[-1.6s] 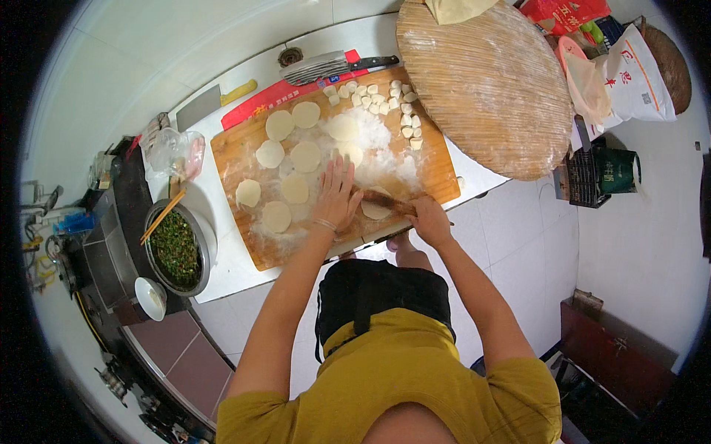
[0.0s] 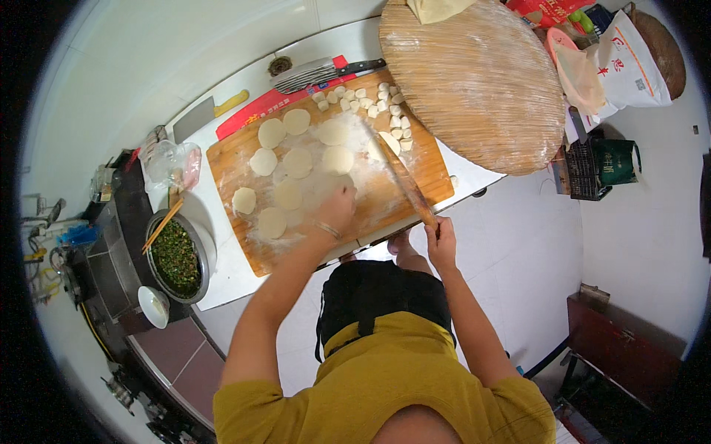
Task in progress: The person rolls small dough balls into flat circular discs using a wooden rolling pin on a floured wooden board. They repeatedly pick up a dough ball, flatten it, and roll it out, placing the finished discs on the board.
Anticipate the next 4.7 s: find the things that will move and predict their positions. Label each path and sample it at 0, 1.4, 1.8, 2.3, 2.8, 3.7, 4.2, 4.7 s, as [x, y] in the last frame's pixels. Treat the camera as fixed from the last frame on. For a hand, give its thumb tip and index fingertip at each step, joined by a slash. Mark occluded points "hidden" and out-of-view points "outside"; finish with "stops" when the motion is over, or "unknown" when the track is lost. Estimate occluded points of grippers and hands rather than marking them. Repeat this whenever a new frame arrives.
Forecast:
wooden rolling pin: [402, 178] [393, 178] [395, 175] [366, 206] [366, 186] [370, 190] [383, 186] [378, 212]
left hand: [352, 198]/[351, 190] [369, 208]/[364, 195] [382, 198]/[368, 168] [341, 212]/[328, 181] [346, 199]/[328, 169] [367, 202]/[371, 192] [349, 207]/[340, 186] [350, 212]/[339, 181]
right hand: [426, 227]/[432, 220] [418, 223]/[425, 218] [421, 223]/[429, 217] [389, 212]/[394, 190] [394, 182]/[398, 157] [399, 222]/[396, 233] [415, 220]/[422, 207] [402, 208]/[408, 181]

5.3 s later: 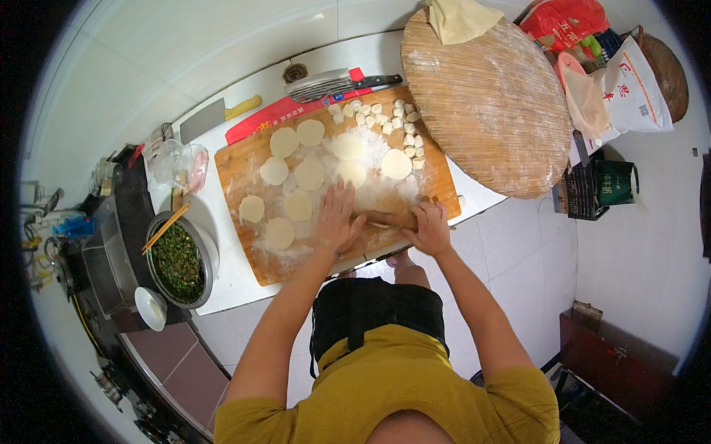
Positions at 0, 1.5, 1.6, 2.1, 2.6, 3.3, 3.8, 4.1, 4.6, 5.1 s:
wooden rolling pin: [386, 219] [379, 226] [378, 196] [381, 221] [402, 184] [382, 232] [379, 227] [387, 196] [389, 197] [376, 215]
small pale dough piece: [380, 220] [380, 220] [380, 220] [380, 220] [380, 220] [380, 220] [380, 220] [389, 207] [380, 217] [370, 219]
left hand: [363, 225]/[354, 193] [355, 237]/[345, 208] [356, 211]/[342, 181] [352, 233]/[344, 208] [374, 209]/[372, 204] [353, 235]/[346, 210] [354, 232]/[351, 202] [362, 202]/[352, 176] [370, 218]/[368, 211] [349, 225]/[344, 197]
right hand: [405, 232]/[413, 207] [404, 219]/[409, 193] [402, 194]/[411, 168] [412, 234]/[413, 220] [430, 232]/[439, 225] [408, 239]/[413, 222] [403, 242]/[410, 220] [414, 229]/[419, 222] [418, 235]/[425, 225] [405, 224]/[407, 206]

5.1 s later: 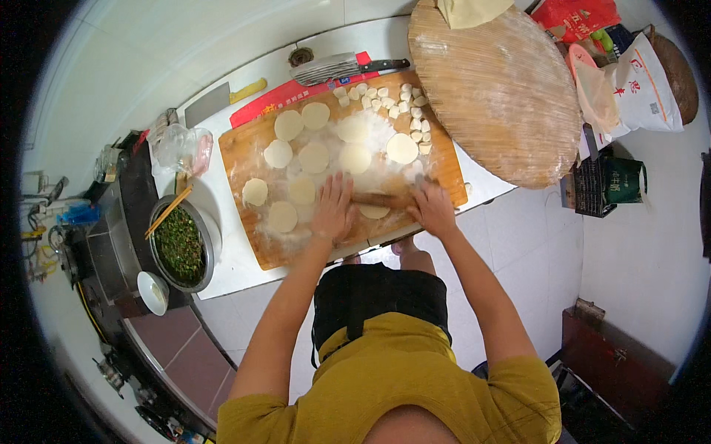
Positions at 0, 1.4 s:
wooden rolling pin: [381, 200] [447, 182]
left hand: [353, 210]/[348, 181] [400, 226]/[394, 200]
right hand: [411, 211]/[413, 192] [448, 196]/[460, 181]

